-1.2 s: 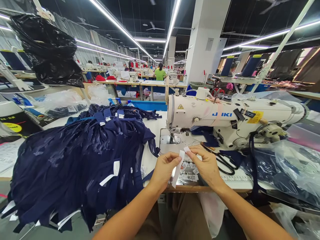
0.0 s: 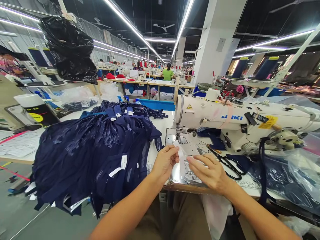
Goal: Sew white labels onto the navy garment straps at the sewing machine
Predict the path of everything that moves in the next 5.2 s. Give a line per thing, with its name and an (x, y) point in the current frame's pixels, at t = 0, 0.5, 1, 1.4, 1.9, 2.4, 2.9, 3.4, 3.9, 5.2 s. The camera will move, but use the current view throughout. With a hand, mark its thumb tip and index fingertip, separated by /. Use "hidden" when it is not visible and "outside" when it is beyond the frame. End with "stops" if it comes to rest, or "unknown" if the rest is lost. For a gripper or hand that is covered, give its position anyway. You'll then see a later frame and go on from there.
long white care label: (180, 155) (186, 155) (185, 156) (183, 157) (183, 155) (182, 154) (183, 151) (176, 146) hidden (181, 146)
small white label: (176, 144) (188, 153) (186, 155) (191, 149) (188, 151) (188, 150) (183, 149) (176, 144) hidden hidden
left hand: (181, 148)/(176, 152) (189, 155)/(188, 157) (187, 154)/(190, 157) (185, 154)/(186, 157) (184, 153)/(185, 156) (184, 151)/(186, 154) (185, 152)/(188, 154) (179, 147)/(179, 151) (180, 147)/(180, 149) (179, 147)/(185, 148)
right hand: (196, 169)/(189, 172) (190, 158)/(186, 160) (188, 159)/(184, 162) (192, 153)/(189, 154) (192, 153)/(187, 152) (189, 153)/(186, 154) (185, 150)/(187, 154) unknown

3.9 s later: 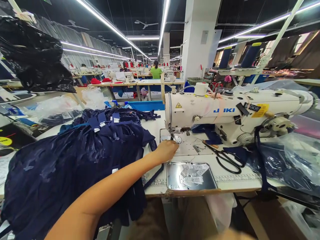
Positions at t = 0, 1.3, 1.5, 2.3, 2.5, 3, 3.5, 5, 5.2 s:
right hand: (208, 218)/(196, 218) (180, 149)/(179, 151) (179, 149)/(179, 151) stops

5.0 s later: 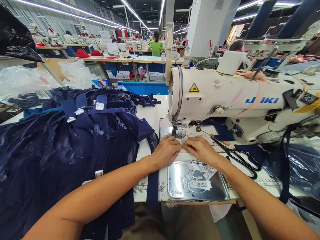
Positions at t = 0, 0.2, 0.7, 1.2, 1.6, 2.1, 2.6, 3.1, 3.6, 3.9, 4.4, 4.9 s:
long white care label: (182, 149) (180, 148) (185, 153) (163, 161) (176, 221) outside (204, 185) (212, 154) (163, 171) (166, 161) (166, 158) hidden
navy garment strap: (153, 189) (153, 189) (153, 189) (153, 189) (153, 189) (153, 189) (155, 192) (171, 151) (172, 149) (170, 146) (168, 146) (168, 150)
left hand: (179, 150)/(185, 149) (180, 150)/(184, 145) (184, 162)/(182, 166) (165, 174)/(161, 172) outside/(177, 233) outside (151, 181)/(149, 183) (166, 161)/(162, 166) (169, 162)/(163, 167) (170, 163)/(165, 166) stops
right hand: (185, 146)/(185, 150) (185, 147)/(186, 150) (190, 153)/(193, 158) (168, 160)/(167, 163) (193, 225)/(183, 237) unknown

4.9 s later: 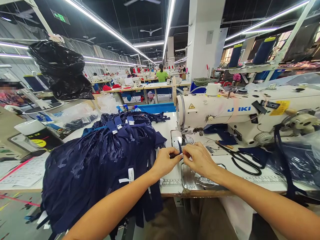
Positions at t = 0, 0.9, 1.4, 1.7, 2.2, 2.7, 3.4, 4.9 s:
navy garment strap: (180, 149) (185, 155) (185, 153) (187, 152) (192, 147) (187, 145) (187, 146) (183, 139)
left hand: (182, 156)/(180, 161) (183, 161)/(180, 164) (183, 159)/(181, 162) (186, 158)/(182, 160) (185, 148)/(184, 150) stops
right hand: (186, 155)/(186, 159) (186, 159)/(184, 162) (191, 158)/(192, 160) (192, 157)/(194, 158) (193, 149)/(194, 147) (190, 149)/(187, 150) (192, 150)/(187, 149) (191, 143)/(185, 143)

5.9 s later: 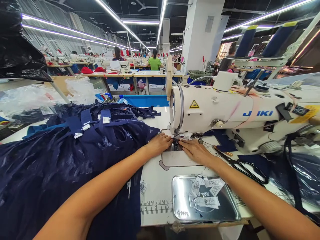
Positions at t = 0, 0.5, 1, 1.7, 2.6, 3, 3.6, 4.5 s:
long white care label: (169, 144) (165, 148) (161, 153) (167, 162) (158, 178) (160, 180) hidden hidden
navy garment strap: (176, 143) (165, 133) (162, 148) (170, 159) (173, 161) (175, 163) (169, 196) (171, 191)
right hand: (184, 148)/(178, 142) (191, 140)/(191, 144) (207, 152)/(211, 155) (173, 157)/(177, 161) (169, 166)/(173, 173) (172, 168)/(176, 176) (167, 192)/(166, 191) (172, 188)/(173, 190)

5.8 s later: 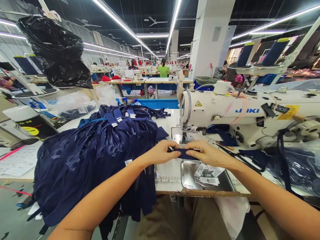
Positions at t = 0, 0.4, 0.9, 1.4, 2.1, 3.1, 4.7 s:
navy garment strap: (186, 154) (177, 148) (174, 143) (173, 145) (172, 148) (178, 146) (178, 159)
left hand: (181, 154)/(182, 155) (177, 152)/(173, 154) (175, 150)/(171, 152) (175, 150)/(172, 153) (175, 153)/(172, 155) (176, 151)/(173, 154) (171, 161)/(173, 157)
right hand: (186, 152)/(182, 157) (181, 147)/(180, 149) (176, 149)/(177, 153) (178, 150)/(177, 154) (179, 151)/(178, 156) (181, 146)/(179, 142) (178, 158)/(185, 162)

